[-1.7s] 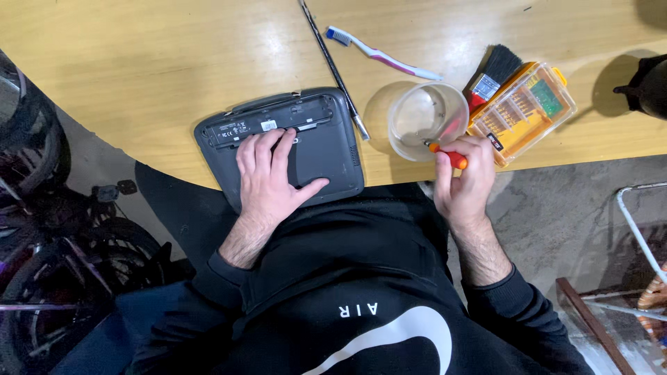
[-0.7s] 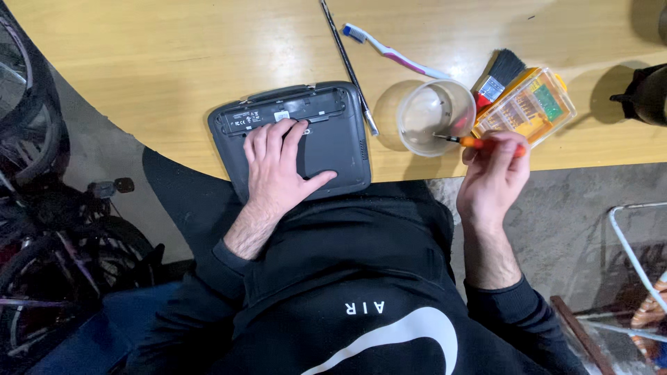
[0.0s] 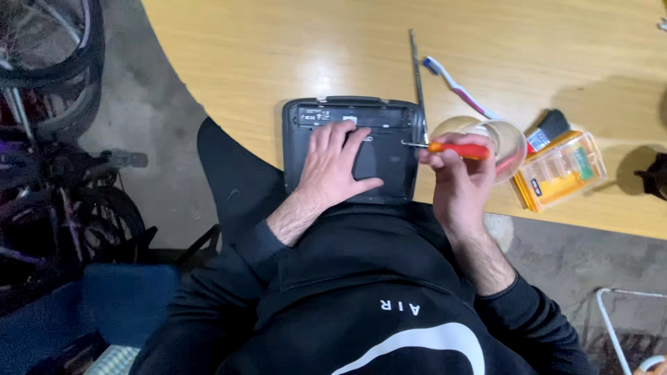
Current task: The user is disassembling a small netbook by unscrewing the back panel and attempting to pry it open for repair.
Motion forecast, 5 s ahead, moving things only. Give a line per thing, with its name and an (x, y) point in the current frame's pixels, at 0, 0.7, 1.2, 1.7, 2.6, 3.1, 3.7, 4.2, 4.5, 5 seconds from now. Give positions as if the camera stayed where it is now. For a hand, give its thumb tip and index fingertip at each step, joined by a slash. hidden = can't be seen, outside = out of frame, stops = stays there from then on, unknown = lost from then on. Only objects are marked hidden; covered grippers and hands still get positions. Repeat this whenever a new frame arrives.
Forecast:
orange and red screwdriver: (450, 149) (417, 147) (408, 116) (404, 113) (412, 113) (413, 117) (410, 119) (403, 121) (401, 122) (378, 114)
dark grey netbook: (352, 150) (352, 148) (347, 147) (347, 144) (357, 138) (361, 139) (358, 142) (354, 143) stops
left hand: (379, 184)/(367, 129) (356, 157)/(339, 123) (367, 155)/(358, 125) (370, 152)/(361, 122) (379, 151)/(376, 116) (387, 155)/(377, 118) (381, 159)/(376, 121) stops
right hand: (449, 147)/(460, 142) (409, 144)/(426, 139) (400, 113)/(420, 106) (397, 109)/(414, 103) (404, 111)/(419, 104) (405, 114)/(418, 107) (402, 117)/(414, 111) (394, 118)/(409, 114) (391, 121)/(405, 116) (380, 117)/(384, 111)

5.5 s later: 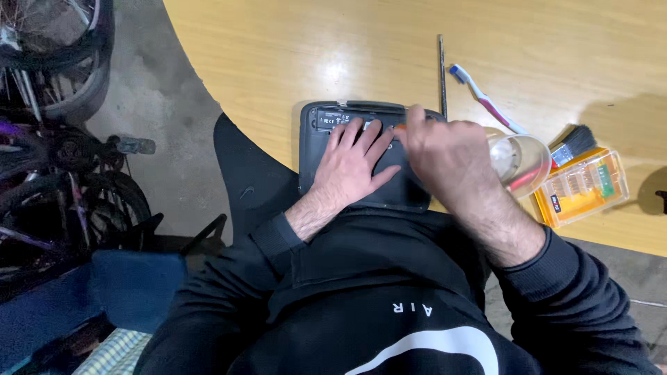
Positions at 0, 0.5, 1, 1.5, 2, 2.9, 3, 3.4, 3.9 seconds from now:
right hand: (404, 129)/(420, 130) (400, 131)/(412, 121) (408, 116)/(428, 123) (400, 121)/(422, 126) (408, 124)/(420, 117) (401, 119)/(425, 130) (401, 126)/(428, 122) (414, 127)/(427, 124) (405, 123)/(422, 119)

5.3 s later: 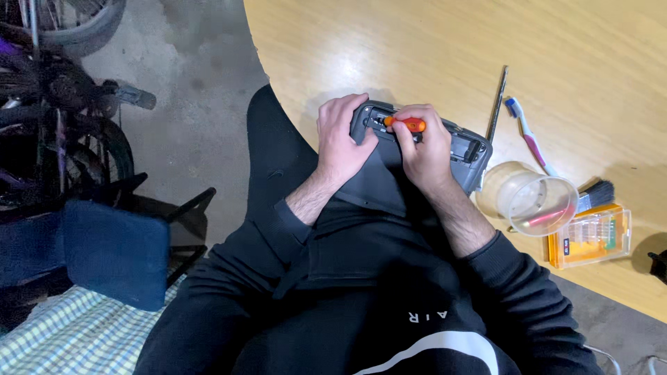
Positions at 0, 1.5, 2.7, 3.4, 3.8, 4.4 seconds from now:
right hand: (395, 120)/(400, 118) (374, 117)/(368, 107) (390, 124)/(387, 113) (391, 122)/(387, 114) (396, 123)/(392, 115) (396, 124)/(390, 118)

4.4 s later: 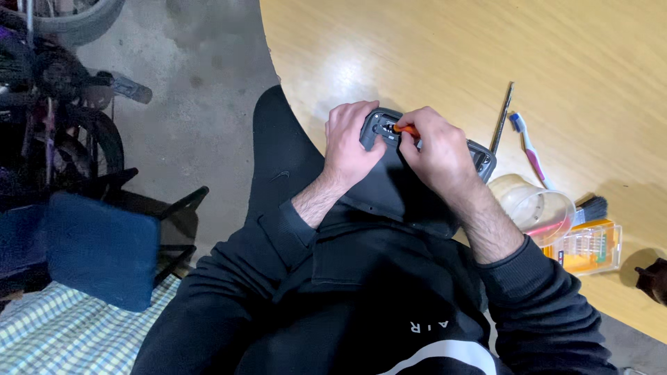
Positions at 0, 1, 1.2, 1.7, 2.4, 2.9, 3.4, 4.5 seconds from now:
orange and red screwdriver: (406, 129) (384, 124) (389, 125) (410, 134) (423, 146) (456, 159) (466, 163) (477, 156)
left hand: (379, 141)/(377, 103) (380, 139)/(377, 103) (380, 139)/(376, 103) (379, 140)/(377, 103) (379, 139)/(378, 103) (401, 146)/(406, 120) (438, 144)/(442, 140) (443, 148)/(444, 146)
right hand: (405, 132)/(401, 126) (392, 124)/(395, 118) (385, 130)/(392, 117) (406, 137)/(405, 130) (415, 142)/(418, 140) (446, 155)/(454, 152) (455, 161)/(464, 158) (478, 151)/(479, 149)

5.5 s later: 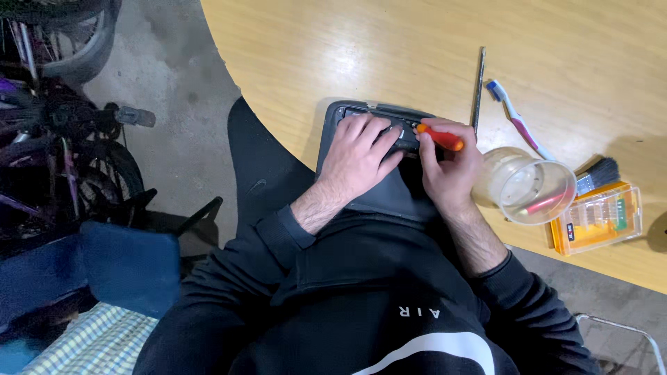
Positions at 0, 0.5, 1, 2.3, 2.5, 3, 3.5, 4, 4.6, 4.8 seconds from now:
orange and red screwdriver: (438, 136) (435, 135) (427, 141) (411, 127) (417, 130) (413, 127) (409, 136) (417, 135) stops
right hand: (422, 132)/(436, 130) (418, 130)/(431, 127) (411, 138)/(423, 134) (409, 131)/(431, 137) (427, 137)/(439, 137) (421, 129)/(438, 134) (409, 149)/(427, 147) (415, 147)/(433, 136) (415, 148)/(435, 140) (416, 139)/(433, 137)

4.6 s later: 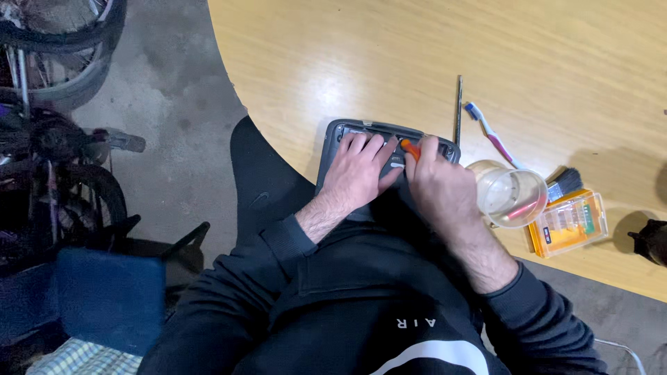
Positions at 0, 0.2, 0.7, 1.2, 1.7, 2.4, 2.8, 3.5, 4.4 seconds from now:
orange and red screwdriver: (411, 148) (412, 148) (408, 146) (428, 195) (545, 249) (534, 227) (534, 227) (500, 194) (383, 131)
dark grey netbook: (385, 175) (385, 174) (385, 175) (390, 177) (395, 175) (404, 170) (403, 170) (404, 174) (391, 167)
left hand: (400, 168)/(395, 140) (399, 167)/(396, 140) (399, 168)/(396, 141) (399, 172)/(398, 140) (415, 190)/(415, 160) (422, 191)/(422, 160) (422, 190)/(421, 160) (384, 165)/(379, 167) (359, 162)/(351, 140)
right hand: (408, 158)/(425, 151) (409, 150)/(424, 148) (409, 152)/(422, 150) (424, 203)/(433, 193) (552, 250)/(548, 246) (532, 222)/(535, 224) (533, 222)/(535, 224) (518, 190)/(509, 191) (371, 132)/(389, 122)

